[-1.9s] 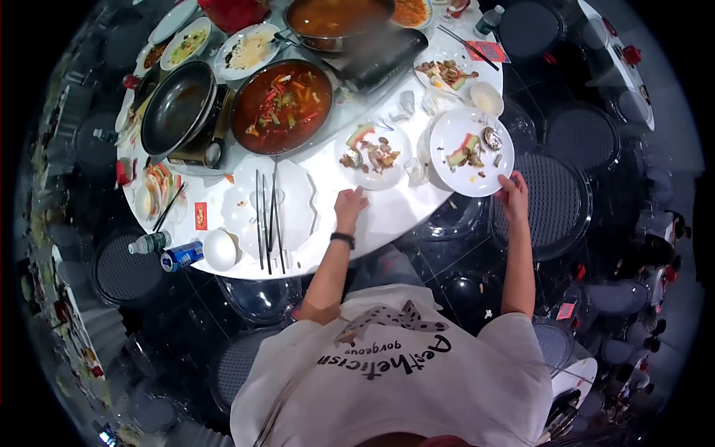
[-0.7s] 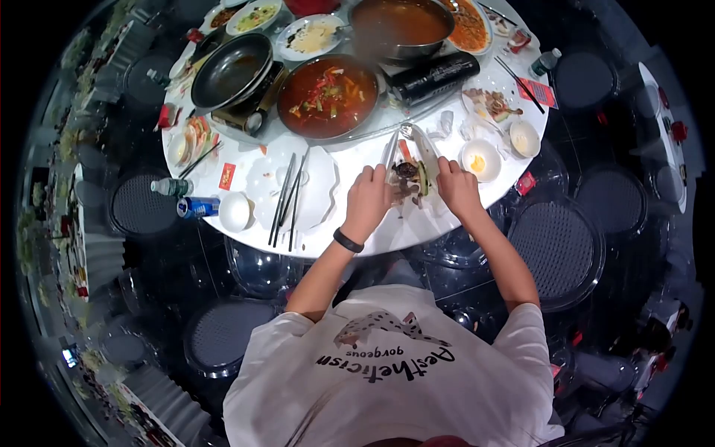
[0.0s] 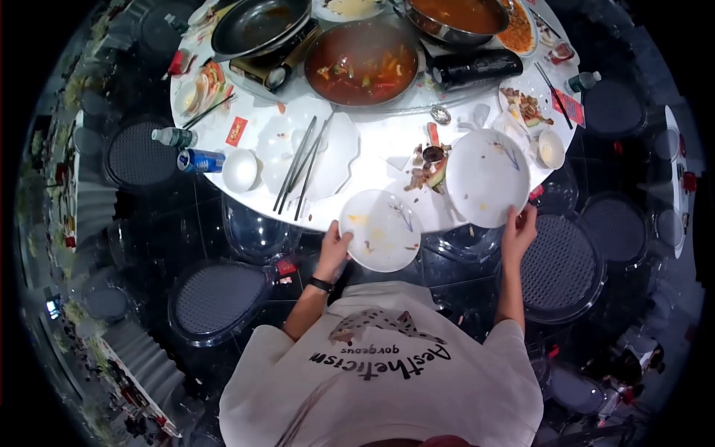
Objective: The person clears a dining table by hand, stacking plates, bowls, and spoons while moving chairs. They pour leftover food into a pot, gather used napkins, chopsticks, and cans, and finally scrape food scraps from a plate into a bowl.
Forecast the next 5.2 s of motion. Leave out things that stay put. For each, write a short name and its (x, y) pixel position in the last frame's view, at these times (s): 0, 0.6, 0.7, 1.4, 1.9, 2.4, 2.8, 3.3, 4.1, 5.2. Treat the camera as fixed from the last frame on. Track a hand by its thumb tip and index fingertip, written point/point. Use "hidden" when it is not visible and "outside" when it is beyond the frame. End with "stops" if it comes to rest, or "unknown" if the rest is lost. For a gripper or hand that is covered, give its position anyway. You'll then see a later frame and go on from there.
white plate with blue motif: (380, 230) (381, 214) hidden hidden hidden hidden hidden hidden hidden hidden
white plate with blue motif: (487, 178) (390, 214) (386, 207) (388, 186) stops
white plate with blue motif: (201, 93) (201, 93) (201, 93) (201, 93) (201, 93) (201, 93) (201, 93) (201, 93) (177, 103) (185, 92)
white bowl with yellow residue: (505, 161) (505, 161) (505, 161) (277, 173) (237, 168) stops
white bowl with leftover broth: (188, 97) (188, 97) (188, 97) (188, 97) (188, 97) (188, 97) (188, 97) (189, 103) (362, 52) (348, 67)
pair of black chopsticks: (209, 111) (209, 111) (209, 111) (209, 111) (209, 111) (216, 109) (215, 95) (222, 97) (409, 66) (394, 86)
white ceramic spoon: hidden hidden hidden hidden hidden (181, 118) (172, 120) (172, 109) (157, 94) (167, 66)
left hand: (350, 231)/(349, 228) (358, 210)/(352, 205) (354, 211)/(346, 203) (220, 188)/(235, 187) (159, 181)/(167, 181) (176, 110)/(175, 107) (169, 127)/(168, 126) (169, 122)/(172, 122) (157, 108)/(158, 108) (171, 85)/(171, 84)
right hand: (512, 205)/(516, 208) (430, 219)/(429, 223) (467, 197)/(464, 204) (290, 165)/(291, 162) (218, 129)/(221, 124) (199, 117)/(199, 113) (191, 99)/(202, 95) (201, 96)/(208, 94) (392, 56)/(393, 38) (374, 74)/(377, 55)

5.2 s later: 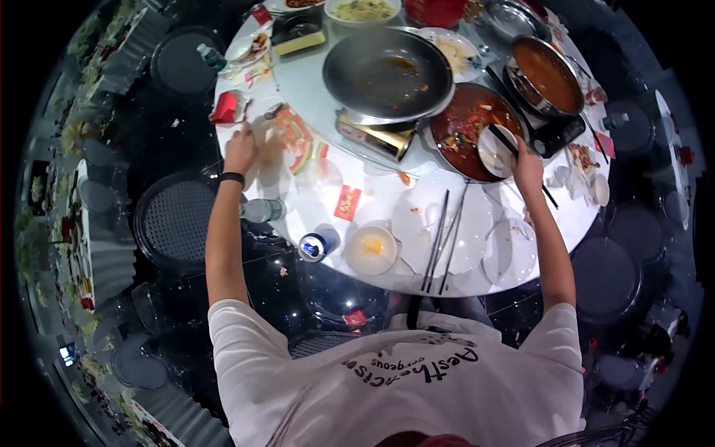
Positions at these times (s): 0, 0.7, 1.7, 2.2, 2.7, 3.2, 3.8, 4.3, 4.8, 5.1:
white plate with blue motif: (266, 151) (473, 243) (509, 252) stops
white bowl with leftover broth: (497, 150) (577, 202) (531, 215) (414, 238) (372, 250) stops
pair of black chopsticks: (523, 165) (587, 218) (547, 224) (444, 224) (424, 231) (445, 235) stops
white ceramic spoon: (246, 114) (467, 227) (451, 238) hidden hidden hidden hidden hidden hidden hidden
blue soda can: (317, 244) (317, 244) (317, 244) (317, 244) (317, 244) (311, 241) (576, 221) (578, 211) (585, 190) (585, 190)
left hand: (250, 141)/(249, 139) (445, 258)/(447, 259) (448, 258)/(440, 258) (403, 266)/(401, 257) (334, 285)/(317, 279) (336, 239)/(291, 236) (272, 206)/(235, 220) (289, 234)/(256, 247) (434, 320)/(412, 332) (525, 282)/(518, 275)
right hand: (518, 159)/(520, 139) (585, 212)/(585, 210) (546, 221)/(543, 216) (436, 233)/(430, 223) (415, 250)/(409, 243) (436, 245)/(419, 231) (558, 225)/(577, 213) (569, 215)/(580, 210) (599, 201)/(597, 206) (604, 210)/(603, 208)

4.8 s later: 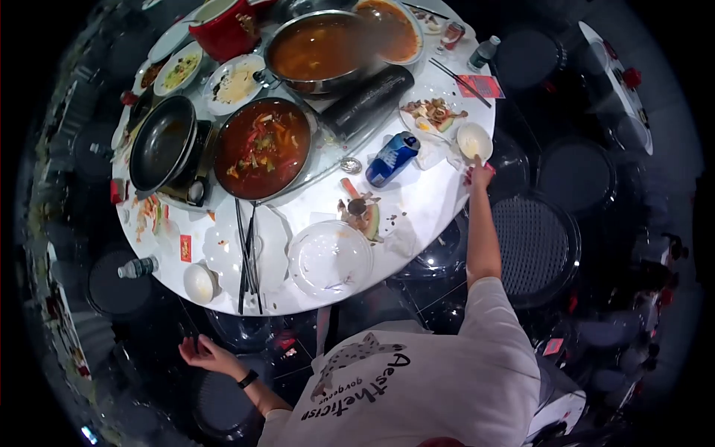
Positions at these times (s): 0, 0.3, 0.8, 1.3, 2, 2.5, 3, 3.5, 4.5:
small cream-white bowl: (474, 142) (482, 154) (328, 269) (198, 299) (198, 284) stops
blue soda can: (392, 159) (392, 159) (392, 159) (392, 159) (373, 161) (367, 165) stops
white spoon with yellow residue: hidden hidden hidden hidden (413, 119) (430, 126) (427, 177) (384, 236) (301, 298)
white plate with sauce stains: (432, 115) (432, 115) (432, 115) (432, 115) (432, 115) (432, 115) (432, 115) (431, 114) (413, 176)
left hand: (198, 337)/(180, 345) (301, 297)/(284, 292) (291, 289)/(277, 286) (193, 305)/(190, 302) (179, 291)/(172, 296) (361, 262)/(362, 251) (417, 199)/(428, 201) (377, 244)/(394, 248) (305, 294)/(322, 295)
right hand: (471, 157)/(473, 164) (484, 166)/(482, 163) (348, 267)/(345, 263) (283, 225)/(290, 204) (363, 181)/(380, 155) (443, 138)/(447, 134) (436, 191)/(434, 192) (454, 120)/(457, 122) (423, 183)/(425, 171)

